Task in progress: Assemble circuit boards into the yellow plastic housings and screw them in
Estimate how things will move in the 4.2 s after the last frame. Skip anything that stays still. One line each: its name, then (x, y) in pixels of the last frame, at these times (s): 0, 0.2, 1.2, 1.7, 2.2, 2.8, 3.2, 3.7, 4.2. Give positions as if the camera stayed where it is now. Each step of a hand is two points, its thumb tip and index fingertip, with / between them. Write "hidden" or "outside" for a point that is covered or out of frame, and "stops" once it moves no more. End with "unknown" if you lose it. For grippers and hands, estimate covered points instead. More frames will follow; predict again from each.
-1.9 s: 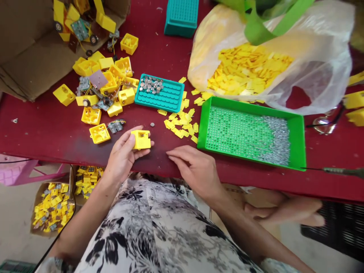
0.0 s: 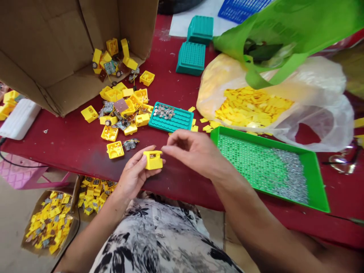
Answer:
yellow plastic housing: (153, 159) (150, 158) (150, 158) (152, 158) (154, 159) (152, 159) (166, 165) (162, 167) (155, 163)
silver button battery: hidden hidden (157, 146) (154, 155) (155, 156) hidden hidden hidden hidden
left hand: (150, 155)/(154, 148) (147, 152)/(152, 145) (147, 153)/(151, 146) (151, 155)/(153, 145) (152, 156)/(154, 146) (155, 159)/(156, 148) (171, 167)/(169, 154) (166, 164)/(163, 159) (159, 160)/(156, 153)
right hand: (162, 144)/(167, 146) (183, 116)/(179, 118) (157, 145)/(158, 147) (157, 154)/(157, 157) (156, 156)/(163, 153) (158, 165)/(161, 156) (162, 174)/(159, 169) (190, 148)/(184, 151) (184, 147)/(179, 148)

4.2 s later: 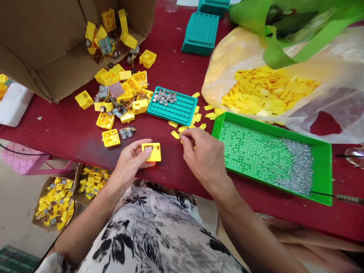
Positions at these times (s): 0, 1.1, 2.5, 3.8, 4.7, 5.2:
yellow plastic housing: (151, 152) (150, 149) (158, 154) (183, 153) (190, 154) (190, 152)
grey electric screwdriver: (348, 199) (348, 199) (348, 199) hidden outside outside
small flat yellow battery cover: (183, 140) (187, 137) (158, 150) (186, 150) (191, 150) (192, 148)
left hand: (155, 148)/(152, 141) (153, 150)/(149, 137) (162, 154)/(160, 146) (194, 161)/(180, 141) (196, 151)/(186, 143) (197, 149)/(188, 142)
right hand: (182, 136)/(178, 137) (179, 132)/(173, 133) (163, 150)/(164, 152) unknown

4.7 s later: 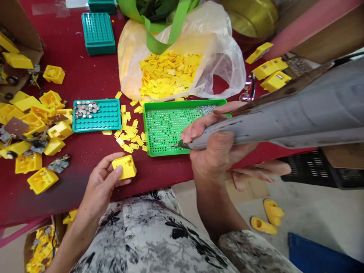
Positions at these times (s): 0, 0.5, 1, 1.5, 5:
yellow plastic housing: (125, 167) (124, 165) (125, 168) (123, 174) (145, 189)
grey electric screwdriver: (279, 120) (269, 119) (267, 120) (276, 117) hidden
small flat yellow battery cover: (125, 162) (125, 160) (125, 163) (123, 170) (146, 185)
left hand: (125, 165)/(123, 155) (125, 162)/(123, 153) (126, 165)/(122, 156) (123, 170)/(122, 163) (142, 185)/(151, 181)
right hand: (221, 128)/(211, 110) (213, 130)/(218, 114) (217, 133)/(220, 117) (225, 127)/(225, 116) unknown

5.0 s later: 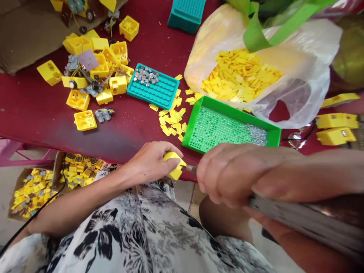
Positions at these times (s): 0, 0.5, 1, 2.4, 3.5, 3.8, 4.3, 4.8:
yellow plastic housing: (174, 165) (116, 184) hidden hidden hidden hidden hidden hidden
yellow plastic housing: (85, 121) (85, 121) (85, 121) (107, 132) (125, 148) (129, 146) (132, 139) (130, 140)
small circuit board with wired buzzer: (104, 114) (104, 114) (104, 114) (126, 127) (133, 133) (136, 132) (132, 116) (137, 119)
left hand: (175, 161)/(182, 161) (123, 185)/(126, 184) (72, 158)/(76, 159) (115, 129)/(117, 125) (122, 141)/(131, 142) (126, 140)/(136, 141) (129, 139)/(136, 125) (134, 142)/(137, 128)

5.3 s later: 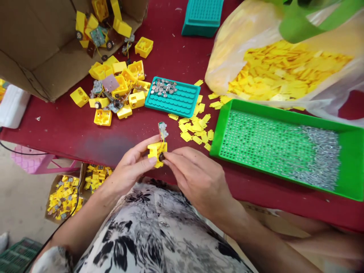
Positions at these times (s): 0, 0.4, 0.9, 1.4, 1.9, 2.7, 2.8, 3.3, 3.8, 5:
yellow plastic housing: (158, 153) (149, 151) (157, 169) (152, 179) (148, 168) (154, 173) (155, 173) (158, 174) (158, 177) (160, 180)
small circuit board with wired buzzer: (163, 130) (138, 133) (152, 142) (160, 153) (150, 171) (150, 189) (150, 189) (155, 191) (159, 181) (164, 184)
left hand: (163, 158)/(162, 139) (165, 155)/(153, 142) (172, 175)/(168, 159) (172, 174)/(165, 175) (146, 172)/(156, 156) (162, 172)/(163, 161) (161, 167)/(163, 160) (165, 175)/(167, 161) (158, 185)/(166, 159) (168, 195)/(174, 167)
right hand: (167, 160)/(162, 160) (182, 154)/(172, 146) (177, 146)/(171, 147) (158, 152)/(161, 156) (160, 175)/(152, 175) (175, 202)/(153, 196) (176, 200)/(154, 195) (180, 199)/(160, 192) (171, 177)/(166, 191) (176, 178)/(166, 182)

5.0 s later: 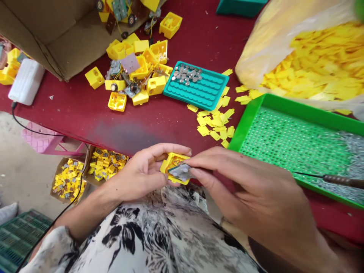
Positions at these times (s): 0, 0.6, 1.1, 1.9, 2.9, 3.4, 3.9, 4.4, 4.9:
yellow plastic housing: (176, 168) (180, 170) (178, 172) (178, 168) (177, 158) (185, 148) (210, 149) (228, 148) (227, 146)
small circuit board with wired buzzer: (180, 172) (184, 175) (183, 180) (180, 172) (175, 159) (185, 148) (210, 149) (228, 148) (227, 147)
left hand: (184, 183)/(193, 155) (183, 164)/(196, 152) (181, 187)/(197, 160) (173, 189)/(198, 156) (184, 158)/(185, 144) (191, 150)/(191, 135) (221, 150)/(219, 135) (238, 146)/(233, 133) (234, 145)/(232, 133)
right hand: (195, 167)/(183, 170) (198, 170)/(189, 173) (198, 177)/(187, 179) (199, 168)/(187, 177) (192, 158)/(185, 159) unknown

